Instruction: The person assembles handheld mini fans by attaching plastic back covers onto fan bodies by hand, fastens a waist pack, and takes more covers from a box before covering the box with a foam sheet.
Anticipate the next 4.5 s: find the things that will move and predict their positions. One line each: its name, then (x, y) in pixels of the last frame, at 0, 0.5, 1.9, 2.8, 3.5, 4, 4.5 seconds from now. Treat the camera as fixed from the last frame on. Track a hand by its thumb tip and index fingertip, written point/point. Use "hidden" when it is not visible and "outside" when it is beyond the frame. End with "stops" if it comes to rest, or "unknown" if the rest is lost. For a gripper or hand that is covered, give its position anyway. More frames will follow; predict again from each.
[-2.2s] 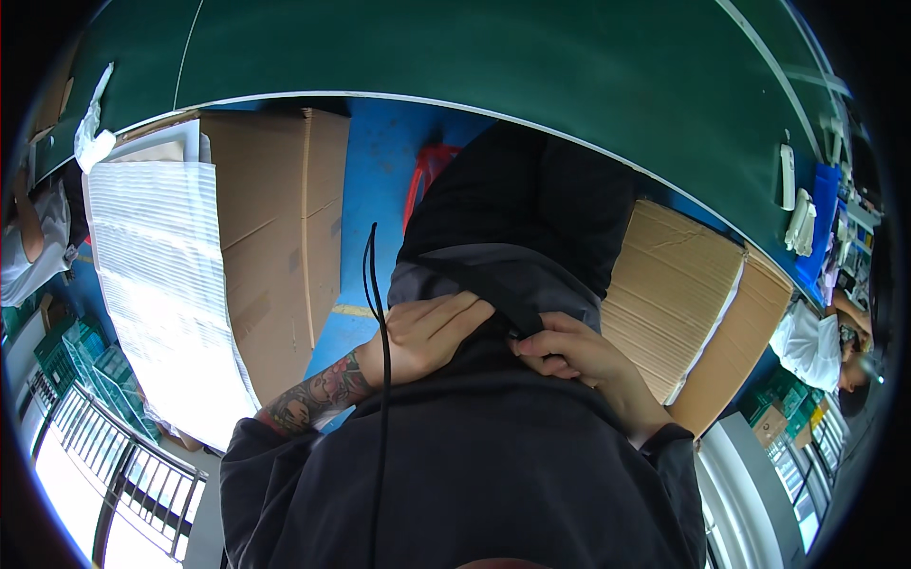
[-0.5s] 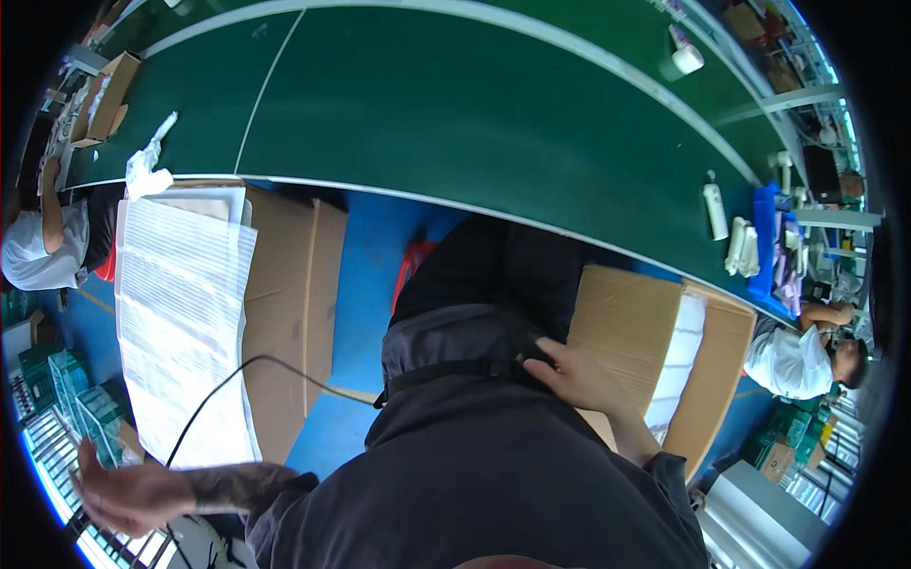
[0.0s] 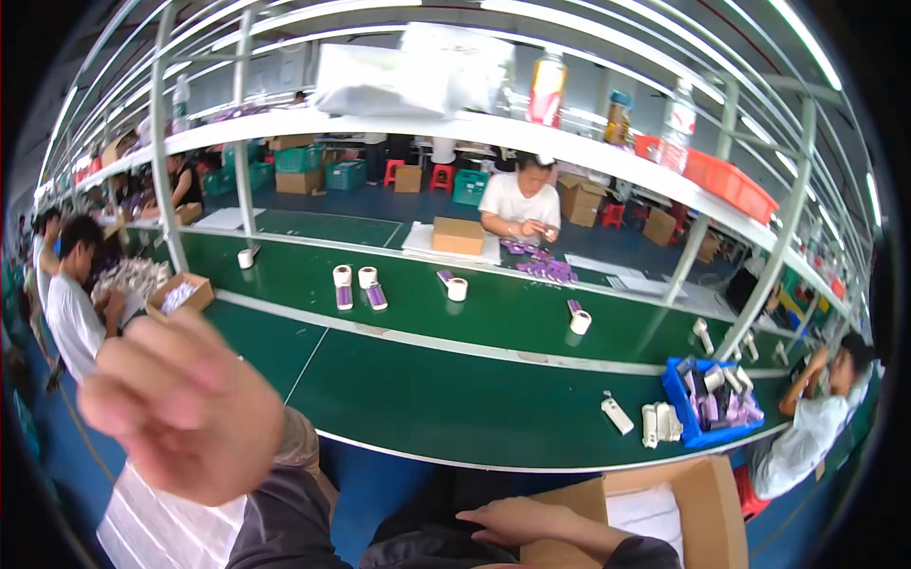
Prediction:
white mini fan body: (578, 319) (578, 319) (535, 327) (535, 317) (546, 314) (551, 312) (560, 311)
white plastic back cover: (616, 414) (619, 405) (564, 333) (538, 339) (549, 337) stops
left hand: (168, 449)/(190, 462) (532, 380)/(538, 376) (519, 308)/(531, 310) (523, 307)/(539, 307) (549, 343)/(553, 332) (529, 328)/(530, 324) (515, 308)/(500, 287)
right hand: (479, 533)/(467, 514) (611, 416)/(616, 401) (560, 346)/(565, 336) (536, 354)/(544, 341) (542, 353)/(554, 343) (554, 339)/(547, 334) (561, 327)/(549, 330)

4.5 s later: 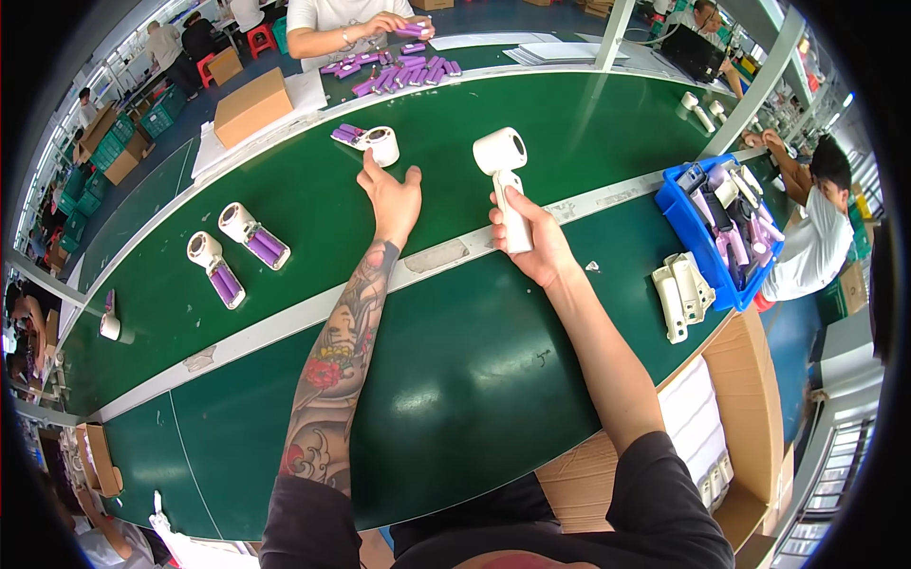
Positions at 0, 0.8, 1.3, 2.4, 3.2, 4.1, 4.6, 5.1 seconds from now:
white mini fan body: (504, 168) (513, 117) stops
white mini fan body: (372, 142) (391, 149) (404, 200) (333, 280) (296, 277) (286, 273) (283, 263) (318, 248)
white plastic back cover: (512, 213) (510, 154) hidden hidden hidden hidden hidden hidden
white plastic back cover: hidden (664, 315) (668, 297) (467, 207) (374, 249) (367, 276) (346, 273) (375, 266)
left hand: (414, 172)/(375, 152) (417, 166)/(400, 144) (416, 197)/(402, 175) (383, 245)/(386, 215) (333, 255)/(349, 221) (359, 298)/(355, 235) (356, 298)/(356, 254) (330, 269)/(309, 232)
right hand: (512, 189)/(493, 198) (516, 202)/(515, 189) (673, 312)/(680, 285) (497, 213)/(494, 191) (393, 272)/(391, 240) (366, 302)/(378, 271) (358, 303)/(371, 275) (378, 272)/(357, 268)

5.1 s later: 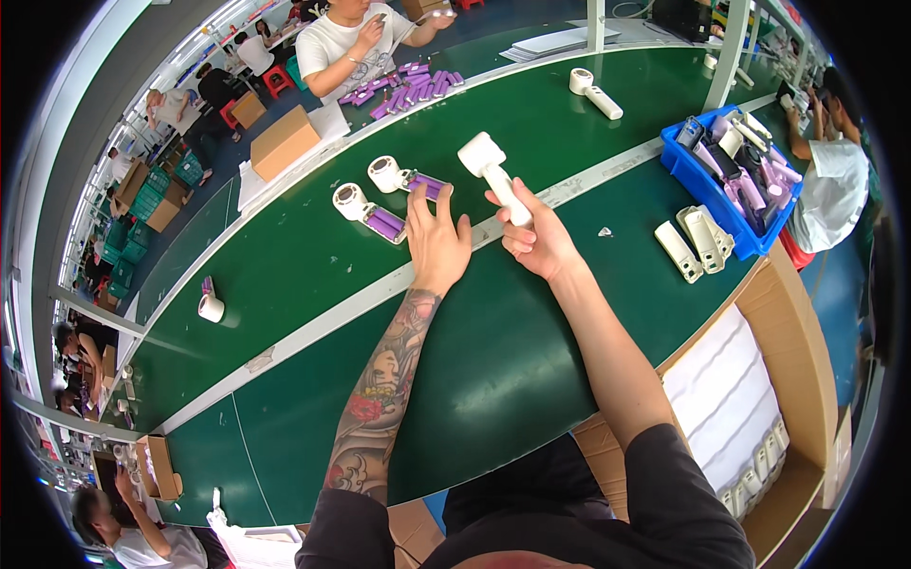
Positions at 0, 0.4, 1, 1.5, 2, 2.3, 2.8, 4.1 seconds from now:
white mini fan body: (490, 166) (523, 135) (520, 124) stops
white mini fan body: (403, 178) (403, 178) (391, 169) (432, 195) (411, 209) (409, 199) (425, 218) (431, 213)
white plastic back cover: (508, 196) (535, 155) hidden hidden hidden hidden hidden hidden
white plastic back cover: (678, 250) (678, 250) (612, 255) (493, 192) (449, 221) (440, 225) (474, 222) (465, 222)
left hand: (456, 218)/(439, 189) (455, 204)/(446, 189) (437, 182)/(397, 162) (448, 206)/(454, 192) (425, 212)/(440, 198) (426, 212)/(444, 200) (436, 217)/(456, 207) (441, 223)/(456, 207)
right hand: (513, 198)/(493, 201) (534, 189)/(536, 182) (619, 268)/(606, 237) (519, 180)/(509, 187) (471, 227)/(472, 206) (466, 231)/(464, 205) (474, 219)/(473, 218) (463, 230)/(481, 201)

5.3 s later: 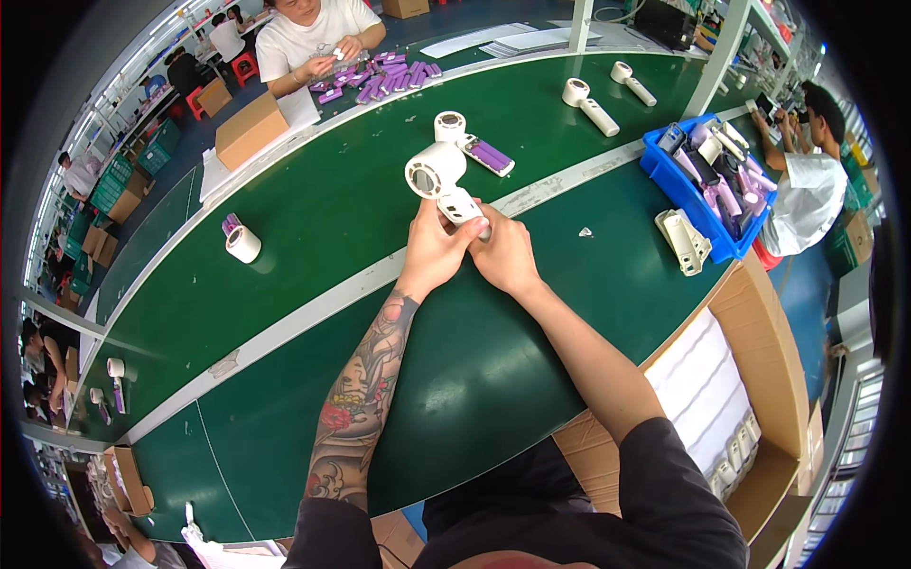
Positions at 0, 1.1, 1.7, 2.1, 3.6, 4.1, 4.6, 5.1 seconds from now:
white mini fan body: (441, 181) (606, 93) stops
white mini fan body: (470, 142) (485, 128) (451, 163) (419, 187) (459, 183) (486, 121) stops
white mini fan body: (241, 239) (241, 239) (241, 239) (241, 239) (241, 239) (312, 182) (364, 188) (369, 229)
white plastic back cover: (682, 242) (682, 242) (611, 202) (453, 180) (469, 211) hidden hidden hidden
white plastic back cover: hidden hidden hidden (681, 239) (681, 239) (681, 239) (676, 235) (456, 203)
left hand: (477, 223)/(463, 194) (523, 152)/(513, 141) (459, 188)/(456, 173) (422, 191)/(430, 177) (426, 203)/(408, 186) (339, 181)/(298, 183) (358, 196)/(353, 183) (312, 215)/(353, 199)
right hand: (475, 239)/(471, 210) (669, 181)/(671, 172) (622, 191)/(626, 173) (467, 201)/(462, 183) (467, 222)/(452, 215) (552, 204)/(546, 195) (692, 225)/(686, 206) (459, 198)/(449, 183)

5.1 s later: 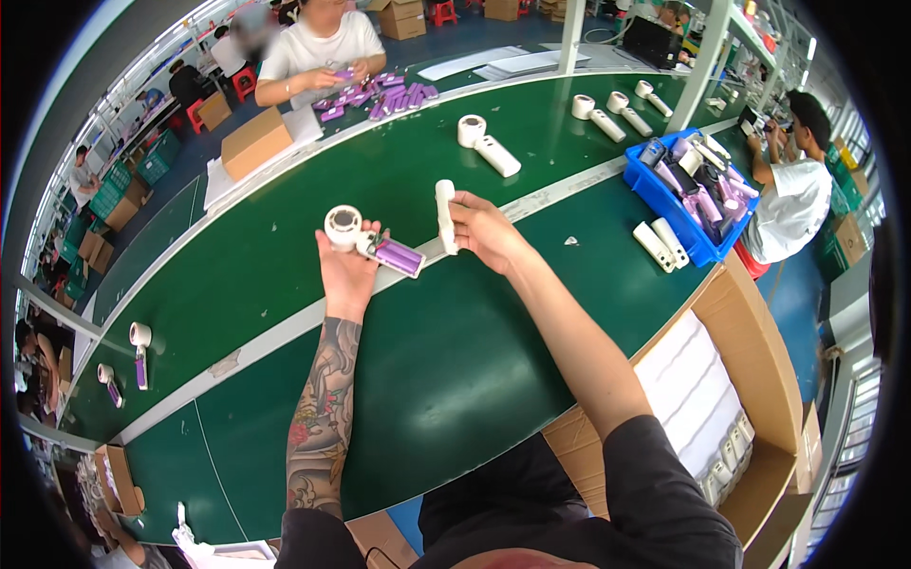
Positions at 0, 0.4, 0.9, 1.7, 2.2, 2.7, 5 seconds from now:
white mini fan body: (367, 242) (368, 240) (346, 234) (379, 221) (396, 207) (412, 204) (430, 258)
white plastic back cover: (447, 216) (426, 217) (379, 256) (401, 244) (414, 240) (417, 236) hidden
left hand: (315, 228)/(353, 214) (337, 225)/(370, 213) (362, 227)/(370, 213) (425, 255)/(414, 231) (430, 257)/(412, 224) (420, 249)/(414, 225) unknown
right hand: (450, 213)/(441, 199) (446, 227)/(440, 217) (416, 264)/(400, 236) (420, 268)/(426, 241) (427, 239)/(414, 244) (429, 234)/(419, 243) unknown

